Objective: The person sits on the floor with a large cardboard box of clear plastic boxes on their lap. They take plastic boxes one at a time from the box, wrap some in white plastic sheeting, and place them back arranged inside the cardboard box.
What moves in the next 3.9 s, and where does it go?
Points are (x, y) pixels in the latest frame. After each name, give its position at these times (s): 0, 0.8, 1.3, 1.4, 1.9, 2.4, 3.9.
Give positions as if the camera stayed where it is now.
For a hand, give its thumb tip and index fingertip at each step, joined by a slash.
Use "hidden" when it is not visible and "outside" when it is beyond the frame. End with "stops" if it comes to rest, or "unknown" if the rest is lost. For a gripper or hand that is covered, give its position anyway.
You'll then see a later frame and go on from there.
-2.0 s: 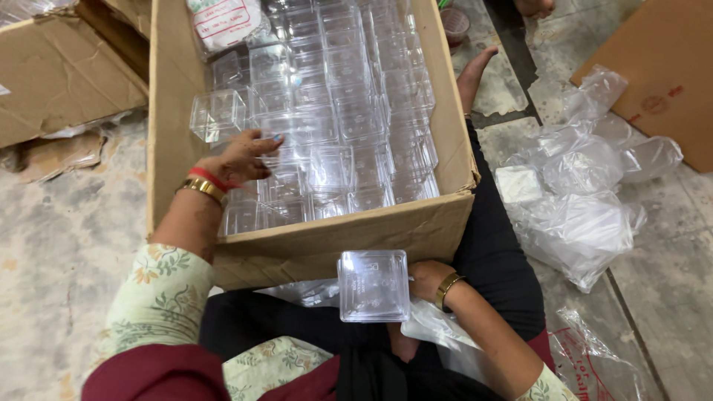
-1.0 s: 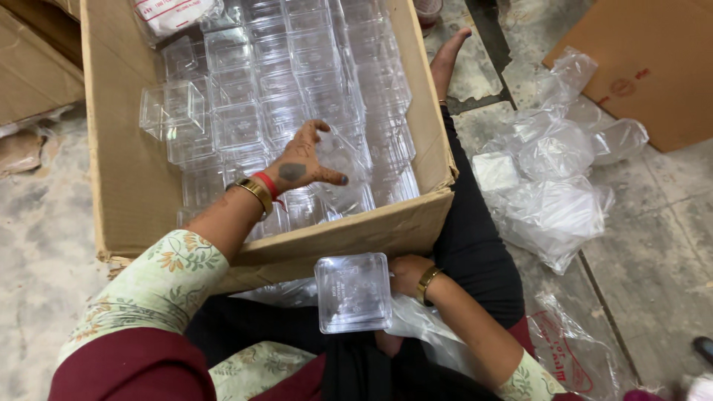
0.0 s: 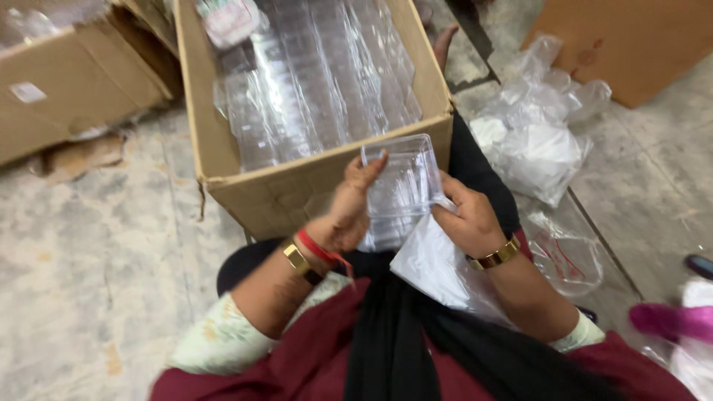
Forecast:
clear plastic box: (401, 176) (391, 159) (391, 159) (391, 159) (391, 159) (406, 255) (552, 122)
bunch of white plastic bags: (437, 267) (450, 290) (436, 287) (436, 290) (435, 240) (402, 263) (508, 211)
left hand: (385, 156)/(387, 149) (426, 259)/(425, 257) (404, 246)/(406, 248) (397, 242)/(407, 243) (357, 206)/(359, 198) (351, 208)/(359, 196) (362, 251)/(348, 221)
right hand: (433, 204)/(425, 169) (462, 260)/(441, 247) (442, 250)/(442, 253) (460, 246)/(456, 263) (455, 181)/(453, 169) (456, 214)/(442, 183) (537, 157)/(537, 155)

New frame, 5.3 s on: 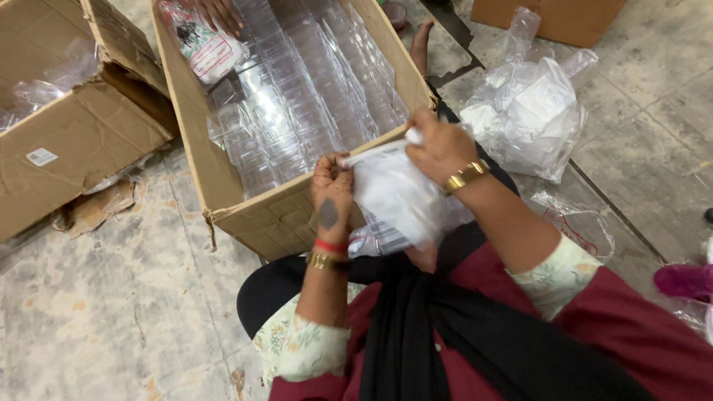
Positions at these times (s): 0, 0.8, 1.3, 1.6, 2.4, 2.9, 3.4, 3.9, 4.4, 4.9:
bunch of white plastic bags: (399, 192) (412, 217) (409, 264) (516, 194) (449, 255) (430, 263) (398, 213) (401, 227) (420, 250) (510, 230)
clear plastic box: (384, 189) (392, 200) (416, 252) (531, 116) hidden hidden hidden hidden hidden hidden
clear plastic box: hidden hidden (385, 188) (385, 188) (385, 188) (385, 188) (385, 188) (392, 205) (423, 234) (535, 136)
left hand: (351, 159)/(349, 152) (356, 177)/(358, 168) (360, 206)/(364, 208) (371, 229)/(350, 209) (426, 224)/(426, 224) (342, 207)/(357, 223) (349, 186)/(342, 177) (362, 203)/(358, 194) (371, 215)/(367, 208) (371, 230)/(354, 212)
right hand: (413, 145)/(417, 127) (423, 176)/(410, 160) (431, 269)/(422, 232) (552, 124)/(549, 124) (458, 216)/(441, 207) (435, 220)/(433, 226) (403, 164)/(395, 153) (404, 189)/(402, 183) (434, 231)/(428, 209) (528, 158)/(552, 153)

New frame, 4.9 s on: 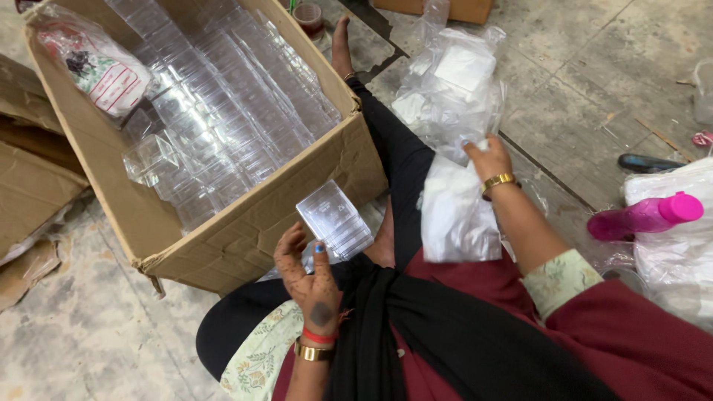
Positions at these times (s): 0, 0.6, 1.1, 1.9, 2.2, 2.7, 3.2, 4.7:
bunch of white plastic bags: (459, 209) (398, 262) (399, 258) (360, 222) (351, 237) (367, 245) (470, 210) (369, 231)
clear plastic box: (330, 216) (330, 216) (330, 216) (337, 221) (340, 228) (359, 230) (462, 140) hidden
left hand: (320, 243)/(298, 229) (360, 235)/(364, 239) (331, 236)/(348, 240) (308, 212)/(300, 205) (309, 213)/(303, 203) (317, 215)/(317, 213) (342, 223)/(319, 209) (316, 216)/(312, 209)
right hand: (462, 138)/(483, 129) (381, 229)/(373, 225) (405, 205)/(403, 241) (343, 182)/(342, 179) (365, 200)/(352, 191) (372, 206)/(368, 203) (472, 142)/(476, 151) (353, 187)/(348, 179)

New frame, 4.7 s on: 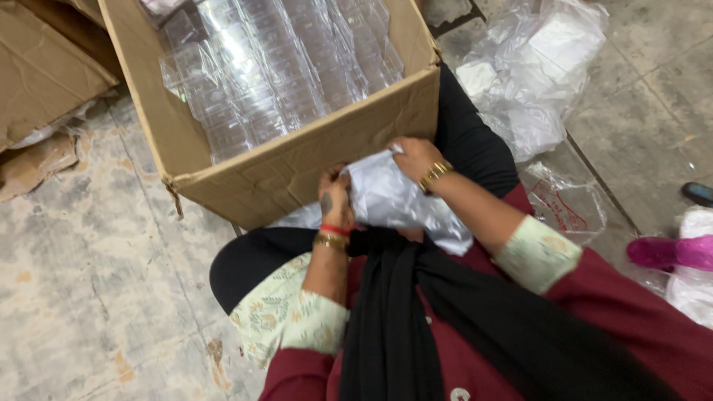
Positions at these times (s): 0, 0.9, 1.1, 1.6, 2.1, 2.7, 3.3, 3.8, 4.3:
bunch of white plastic bags: (399, 200) (420, 216) (502, 204) (460, 241) (438, 236) (405, 211) (412, 220) (400, 225) (549, 197)
clear plastic box: (379, 189) (412, 202) (527, 129) (541, 127) (541, 127) (541, 127) (541, 127) (541, 127) hidden
clear plastic box: hidden hidden (381, 192) (381, 192) (381, 192) (381, 192) (382, 190) (392, 201) (554, 110)
left hand: (346, 172)/(344, 164) (365, 179)/(360, 175) (364, 180)/(350, 168) (434, 208)/(420, 180) (398, 200)/(406, 202) (356, 187)/(355, 181) (355, 200)/(361, 191) (352, 193)/(356, 190) (375, 195)/(364, 182)
right hand: (395, 151)/(391, 141) (432, 201)/(431, 177) (545, 133)/(552, 134) (462, 178)/(439, 182) (437, 182)/(429, 187) (402, 174)/(405, 166) (396, 186)/(392, 184) (411, 208)/(411, 187) (582, 119)/(615, 104)

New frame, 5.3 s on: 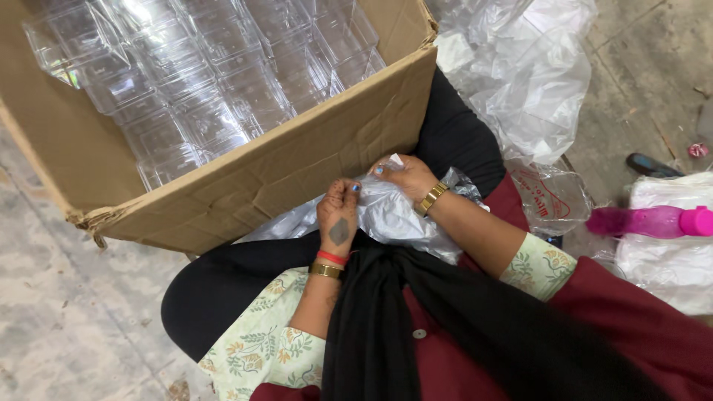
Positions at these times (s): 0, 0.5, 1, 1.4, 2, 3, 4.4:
bunch of white plastic bags: (399, 215) (375, 220) (384, 215) (385, 213) (432, 181) (383, 211) (369, 207)
left hand: (355, 186)/(356, 188) (307, 199)/(308, 192) (331, 200)/(331, 188) (331, 190)/(332, 182) (339, 184)/(313, 159) (349, 188)/(349, 188) (325, 192)/(313, 174)
right hand: (379, 169)/(376, 169) (367, 195)/(370, 189) (377, 174)/(363, 167) (362, 173)/(357, 168) (459, 145)/(464, 133) (358, 147)/(348, 159) (364, 173)/(358, 168)

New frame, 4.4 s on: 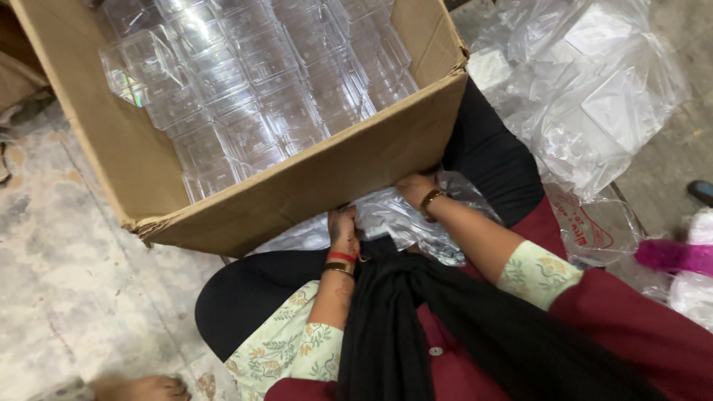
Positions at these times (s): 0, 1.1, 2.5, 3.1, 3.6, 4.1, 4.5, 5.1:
translucent plastic bag: hidden (429, 233) (358, 226) (329, 209) (370, 250) (651, 92) (607, 104) (595, 102)
left hand: (353, 203)/(343, 185) (395, 223)/(397, 208) (348, 218)/(350, 205) (335, 208)/(344, 201) (325, 209)/(331, 203) (341, 197)/(345, 198) (343, 197)/(347, 199) (356, 199)/(358, 194)
right hand: (393, 187)/(387, 181) (446, 212)/(428, 191) (385, 192)/(378, 190) (380, 201)/(371, 191) (379, 237)/(377, 229) (686, 98)/(672, 113) (682, 106)/(654, 126) (483, 178)/(491, 164)

